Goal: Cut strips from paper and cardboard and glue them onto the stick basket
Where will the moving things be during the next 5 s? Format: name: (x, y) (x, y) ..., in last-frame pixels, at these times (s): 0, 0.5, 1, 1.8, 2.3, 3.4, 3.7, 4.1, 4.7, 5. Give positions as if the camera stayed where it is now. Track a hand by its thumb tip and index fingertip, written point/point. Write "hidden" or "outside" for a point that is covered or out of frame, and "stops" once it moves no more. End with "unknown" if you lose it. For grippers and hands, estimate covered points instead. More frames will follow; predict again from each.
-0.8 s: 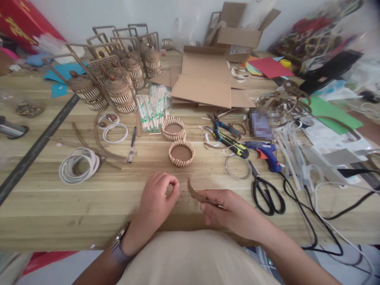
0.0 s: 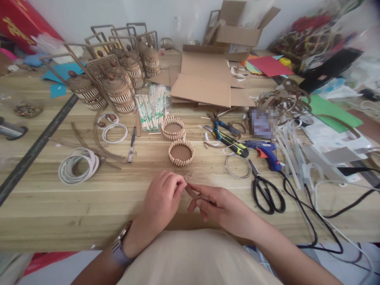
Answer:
brown cardboard strip: (194, 195) (193, 191) (191, 194) (193, 196) (196, 199) (244, 177) (223, 186) (199, 191) (207, 198) (205, 198)
thin roll of double-sided tape: (238, 165) (238, 165) (238, 165) (238, 165) (238, 165) (238, 165) (238, 165) (238, 165) (238, 165) (225, 172)
left hand: (183, 180)/(183, 189) (185, 189)/(188, 193) (184, 191)/(184, 201) (186, 193)/(188, 197) (187, 194)/(185, 201) (264, 222)/(256, 199) (228, 210)/(224, 205) (174, 192)/(179, 191) (170, 198)/(177, 205) (175, 197)/(183, 194)
right hand: (197, 202)/(181, 193) (196, 199)/(192, 206) (195, 202)/(192, 210) (198, 207)/(192, 215) (195, 209)/(192, 216) (245, 191)/(242, 193) (232, 190)/(234, 203) (218, 185)/(223, 195) (236, 175)/(236, 175) (226, 185)/(225, 188)

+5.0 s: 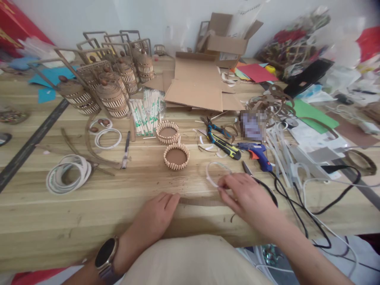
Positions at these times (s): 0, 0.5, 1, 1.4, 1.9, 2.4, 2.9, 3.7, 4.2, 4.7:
brown cardboard strip: (201, 201) (184, 202) (195, 203) (191, 196) (181, 197) (181, 197) (179, 196) (177, 198) (181, 203) (181, 201)
thin roll of double-sided tape: (219, 175) (190, 189) (216, 178) (202, 212) (198, 211) (198, 211) (198, 211) (198, 216) (199, 223) (198, 216)
left hand: (171, 202)/(179, 199) (176, 196)/(175, 199) (173, 204)/(174, 202) (176, 220)/(178, 209) (173, 221)/(176, 213) (172, 220)/(175, 214) (172, 221)/(176, 214) (173, 202)/(176, 200) (177, 207)/(173, 215) (178, 203)/(173, 210)
right hand: (221, 187)/(220, 191) (189, 199)/(190, 206) (212, 184)/(204, 188) (189, 197)/(191, 204) (183, 194)/(185, 200) (183, 195)/(184, 200) (183, 195)/(183, 199) (184, 199)/(183, 204) (188, 204)/(184, 210) (189, 208)/(177, 203)

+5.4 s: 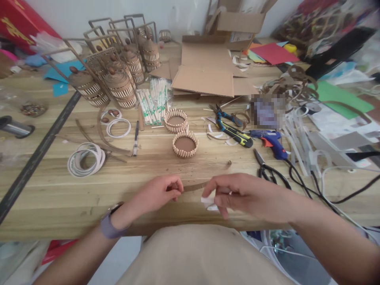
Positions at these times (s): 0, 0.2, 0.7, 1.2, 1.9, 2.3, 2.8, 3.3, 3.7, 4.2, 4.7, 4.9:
brown cardboard strip: (196, 187) (185, 187) (188, 182) (188, 181) (193, 183) (193, 182) (192, 182) (193, 183) (193, 183) (192, 183) (193, 180) (194, 175)
thin roll of double-sided tape: (217, 205) (209, 197) (206, 197) (201, 194) (220, 188) (219, 189) (219, 190) (219, 191) (219, 190) (218, 192) (213, 184) (211, 180)
left hand: (178, 193)/(182, 192) (172, 192)/(178, 195) (185, 182)/(181, 194) (180, 182)/(178, 191) (176, 190)/(184, 186) (181, 193)/(185, 189) (182, 195)/(189, 186) (182, 195)/(189, 186) (182, 194)/(187, 186) (188, 186)/(187, 189) (189, 186)/(191, 198) (186, 181)/(189, 197)
right hand: (211, 195)/(203, 201) (196, 190)/(191, 192) (192, 188)/(190, 188) (193, 184)/(196, 184) (203, 183)/(203, 187) (203, 183)/(204, 187) (202, 182)/(203, 188) (202, 181)/(203, 188) (202, 180)/(203, 186) (199, 178)/(200, 182) (202, 186)/(199, 190) (203, 189)/(193, 191)

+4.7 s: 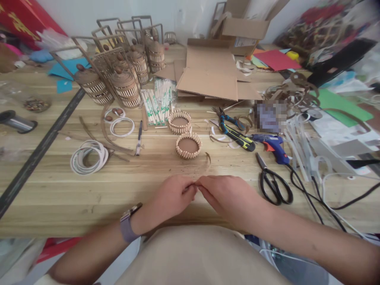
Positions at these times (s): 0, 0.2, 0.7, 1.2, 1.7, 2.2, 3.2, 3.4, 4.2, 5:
thin roll of double-sided tape: (216, 186) (215, 182) (217, 166) (222, 167) (225, 165) (231, 173) (248, 194) (231, 194) (230, 195) hidden
left hand: (192, 187)/(194, 199) (190, 182)/(192, 198) (188, 192)/(184, 208) (175, 188)/(186, 188) (187, 184)/(190, 189) (190, 180)/(190, 187) (186, 191)/(194, 193) (187, 194)/(194, 195) (188, 194)/(196, 186) (198, 184)/(196, 188)
right hand: (205, 188)/(201, 192) (207, 191)/(196, 192) (215, 177)/(203, 158) (215, 181)/(205, 170) (218, 176)/(209, 166) (201, 186)/(193, 186) (226, 179)/(227, 187) (210, 184)/(210, 189) (209, 182)/(208, 188) (211, 181)/(206, 185)

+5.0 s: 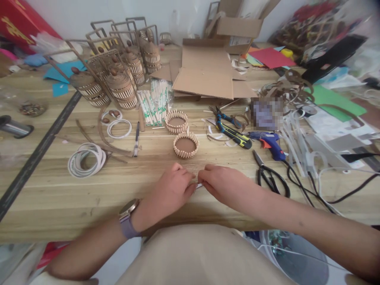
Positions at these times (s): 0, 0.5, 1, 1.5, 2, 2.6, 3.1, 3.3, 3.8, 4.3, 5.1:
brown cardboard strip: (197, 184) (198, 186) (192, 171) (175, 157) (192, 187) (166, 181) (167, 182) stops
thin roll of double-sided tape: hidden hidden (214, 172) (234, 171) (215, 165) (215, 169) (220, 180) (222, 185) (228, 197) stops
left hand: (196, 183)/(194, 187) (198, 186)/(199, 197) (189, 175)/(191, 186) (175, 161)/(179, 171) (187, 183)/(187, 189) (191, 180)/(193, 172) (191, 182)/(194, 182) (187, 182)/(191, 172) (187, 189)/(195, 192) (188, 189)/(196, 191) (188, 193)/(199, 188)
right hand: (208, 179)/(204, 183) (209, 184)/(204, 187) (207, 180)/(191, 176) (230, 185)/(206, 177) (204, 184)/(208, 190) (209, 182)/(201, 182) (211, 179)/(211, 181) (226, 173)/(226, 177) (207, 184)/(208, 190) stops

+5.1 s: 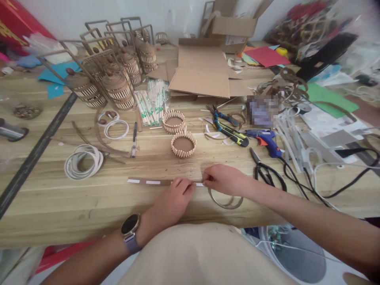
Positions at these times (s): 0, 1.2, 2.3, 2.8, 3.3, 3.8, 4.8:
brown cardboard strip: (166, 183) (199, 179) (163, 169) (166, 170) (179, 163) (192, 165) (199, 166)
thin roll of double-sided tape: (226, 196) hidden (216, 156) stops
black scissors: (264, 170) (264, 170) (264, 170) (264, 170) (263, 171) (256, 172) (224, 175)
left hand: (186, 192)/(198, 187) (197, 180)/(199, 188) (174, 149)/(171, 154) (173, 150)/(173, 158) (179, 161)/(178, 170) (194, 165)/(191, 173) (202, 164)/(199, 175)
right hand: (207, 181)/(207, 186) (211, 179)/(208, 182) (208, 169)/(207, 164) (180, 170)/(179, 178) (259, 173)/(263, 168) unknown

